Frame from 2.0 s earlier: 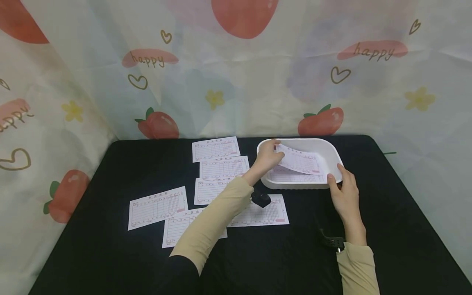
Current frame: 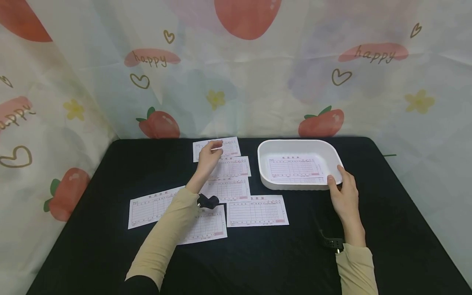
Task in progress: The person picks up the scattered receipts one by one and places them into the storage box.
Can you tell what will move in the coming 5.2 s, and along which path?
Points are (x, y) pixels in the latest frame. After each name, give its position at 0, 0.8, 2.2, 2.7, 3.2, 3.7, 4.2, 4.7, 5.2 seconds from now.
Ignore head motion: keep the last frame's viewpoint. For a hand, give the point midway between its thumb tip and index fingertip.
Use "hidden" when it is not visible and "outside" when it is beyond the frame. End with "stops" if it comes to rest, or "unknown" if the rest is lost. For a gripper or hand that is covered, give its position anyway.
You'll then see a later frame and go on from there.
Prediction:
white paper receipt with red print: (219, 148) (219, 148) (217, 148) (217, 148) (215, 147) (212, 145) (216, 146) (232, 150) (254, 154)
left hand: (230, 145) (207, 141) (208, 147) (204, 144) (200, 142) (198, 143) (200, 146) (214, 149) (236, 151)

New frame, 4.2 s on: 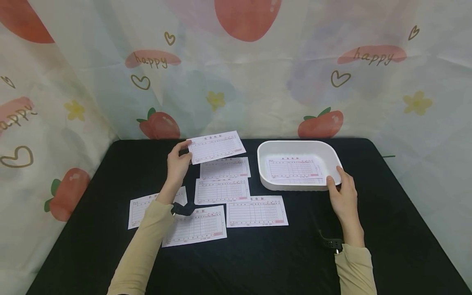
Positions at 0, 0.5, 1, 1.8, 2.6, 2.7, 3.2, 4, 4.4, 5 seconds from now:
white paper receipt with red print: (216, 147) (232, 151) (254, 155) (282, 159) (301, 166) (303, 167) (302, 169) (299, 173) stops
left hand: (200, 147) (214, 150) (235, 152) (267, 152) (290, 155) (292, 156) (293, 158) (276, 156) (260, 157) (238, 158)

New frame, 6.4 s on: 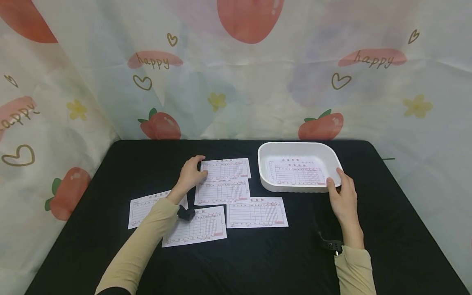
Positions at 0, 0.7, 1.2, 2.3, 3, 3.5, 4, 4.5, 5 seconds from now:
white paper receipt with red print: (225, 170) (225, 170) (225, 169) (225, 167) (224, 160) (239, 158) (259, 159) (277, 162) (292, 168)
left hand: (214, 164) (215, 165) (216, 164) (212, 160) (207, 159) (221, 156) (243, 153) (265, 153) (281, 154)

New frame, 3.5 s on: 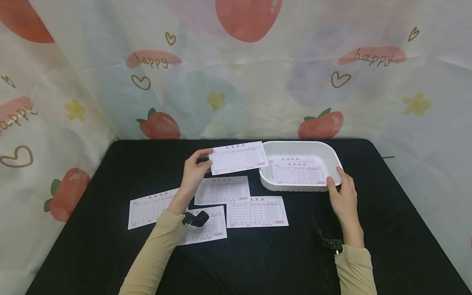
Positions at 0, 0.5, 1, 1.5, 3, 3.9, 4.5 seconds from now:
white paper receipt with red print: (238, 157) (258, 158) (277, 161) (291, 168) (294, 171) stops
left hand: (221, 156) (243, 153) (265, 152) (280, 154) (241, 164) (209, 177) (210, 186)

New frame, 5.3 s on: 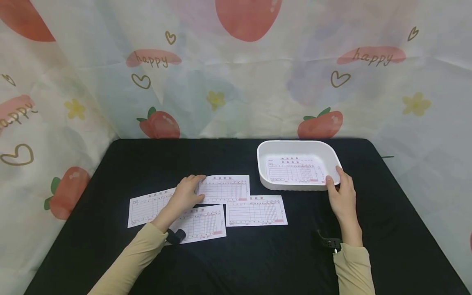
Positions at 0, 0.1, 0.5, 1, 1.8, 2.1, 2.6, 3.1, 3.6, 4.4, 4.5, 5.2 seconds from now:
white paper receipt with red print: (223, 189) (223, 190) (222, 188) (219, 186) (215, 176) (218, 173) (229, 169) (245, 163) (256, 153) (285, 151) (287, 151) (295, 159)
left hand: (213, 186) (213, 186) (210, 183) (203, 178) (197, 174) (199, 172) (208, 169) (224, 163) (236, 154) (265, 147) (267, 147) (283, 149)

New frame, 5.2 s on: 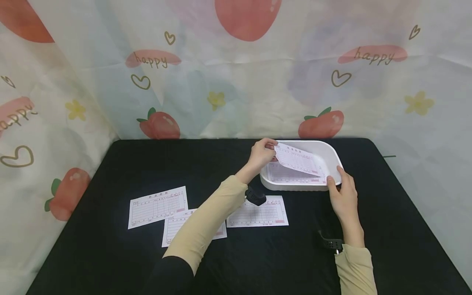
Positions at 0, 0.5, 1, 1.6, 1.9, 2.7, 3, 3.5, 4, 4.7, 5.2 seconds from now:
white paper receipt with red print: (296, 159) (301, 165) (300, 165) (297, 170) stops
left hand: (283, 149) (289, 153) (290, 153) (287, 153) (283, 154) (270, 164) (263, 171) (250, 186) (246, 197) (246, 204) (245, 206)

